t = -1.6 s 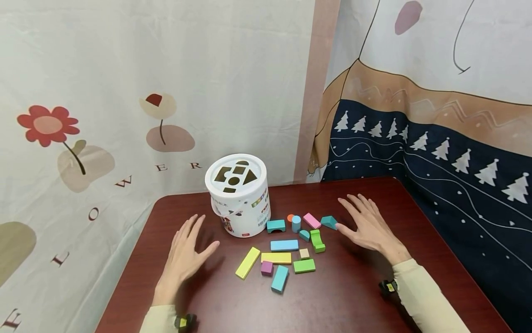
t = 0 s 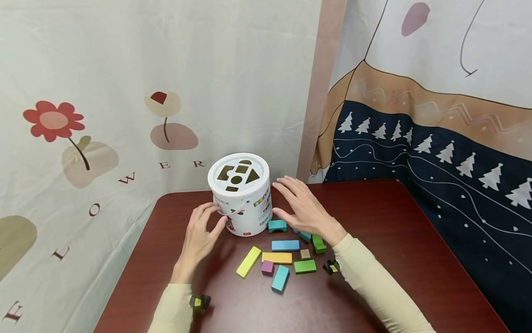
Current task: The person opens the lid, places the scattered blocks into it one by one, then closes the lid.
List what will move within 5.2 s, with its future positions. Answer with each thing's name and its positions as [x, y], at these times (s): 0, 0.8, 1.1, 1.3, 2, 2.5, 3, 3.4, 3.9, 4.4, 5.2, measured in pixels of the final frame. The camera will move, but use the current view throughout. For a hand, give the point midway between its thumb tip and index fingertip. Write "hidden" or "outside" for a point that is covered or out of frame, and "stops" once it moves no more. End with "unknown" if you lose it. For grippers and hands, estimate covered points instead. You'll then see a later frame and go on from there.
white printed toy bucket: [244, 209] [244, 209] [244, 209] [244, 209] [244, 209] [244, 208] [245, 208] [245, 208] [238, 212] [222, 223] [206, 246]
white shape-sorter lid: [239, 174] [239, 174] [239, 174] [239, 174] [239, 174] [239, 174] [239, 174] [241, 174] [235, 176] [218, 185] [197, 207]
left hand: [214, 215] [208, 214] [204, 210] [202, 205] [205, 188] [215, 177] [227, 174] [235, 172] [239, 172] [226, 185] [205, 217]
right hand: [267, 199] [261, 202] [260, 200] [257, 199] [256, 199] [255, 198] [255, 198] [255, 197] [250, 201] [236, 209] [220, 232]

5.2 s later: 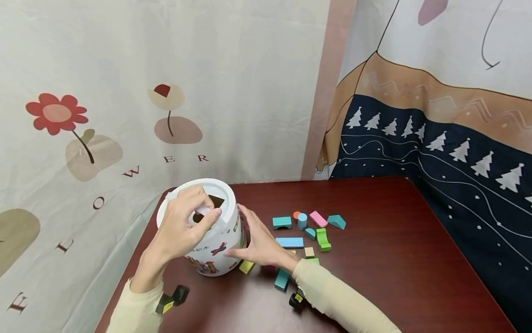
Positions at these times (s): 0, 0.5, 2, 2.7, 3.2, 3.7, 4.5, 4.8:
left hand: [207, 215] [205, 220] [189, 264] [194, 266] stops
right hand: [223, 229] [223, 231] [224, 233] [228, 228] [216, 224] [202, 240] [196, 243] [195, 242]

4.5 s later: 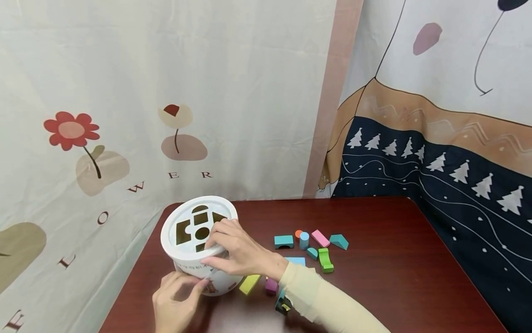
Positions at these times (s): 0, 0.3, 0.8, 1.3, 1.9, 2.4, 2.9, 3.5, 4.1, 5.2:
white printed toy bucket: [209, 263] [208, 263] [208, 262] [207, 252] [208, 250] [209, 247] stops
white shape-sorter lid: [199, 227] [199, 227] [199, 215] [220, 195] [268, 193] [326, 198] [374, 213] [385, 220] [385, 223] [385, 226]
left hand: [195, 282] [195, 283] [195, 283] [187, 280] [191, 251] [189, 257] stops
right hand: [197, 258] [197, 257] [202, 243] [225, 220] [267, 218] [319, 219] [361, 228] [370, 235] [370, 242] [362, 231]

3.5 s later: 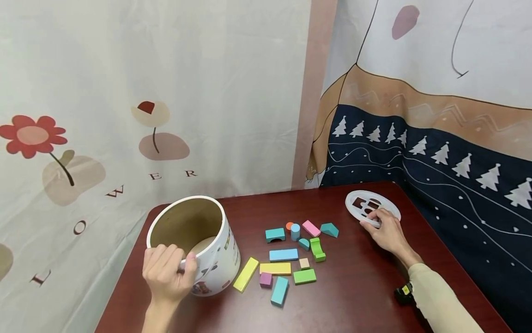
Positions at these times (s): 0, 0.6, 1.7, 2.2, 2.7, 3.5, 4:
right hand: [359, 223] [359, 229] [351, 220] [322, 222] [295, 228] [285, 232] [285, 232]

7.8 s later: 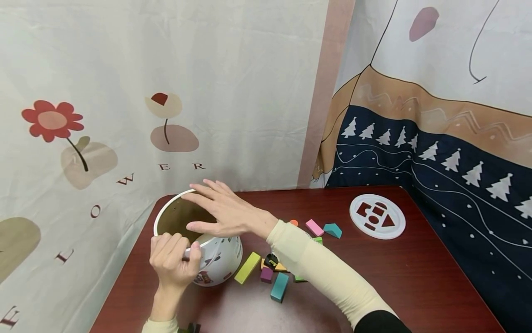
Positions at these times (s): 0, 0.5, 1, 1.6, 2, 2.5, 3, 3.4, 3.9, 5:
teal triangular block: [332, 229] [332, 229] [332, 229] [332, 229] [332, 229] [332, 229] [331, 230] [332, 230] [332, 229] [294, 215]
right hand: [178, 212] [196, 205] [251, 205] [304, 220] [323, 227] [324, 229] [323, 230] [323, 231] [323, 229] [284, 213]

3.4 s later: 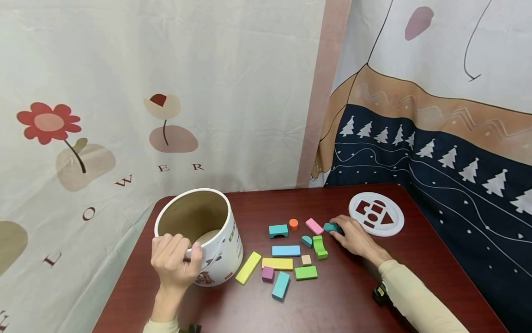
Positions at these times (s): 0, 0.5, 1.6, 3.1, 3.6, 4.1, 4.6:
teal triangular block: [332, 228] [333, 226] [296, 212] [199, 210] hidden hidden hidden
right hand: [323, 229] [323, 228] [284, 212] [188, 209] [184, 211] [179, 213] [178, 213]

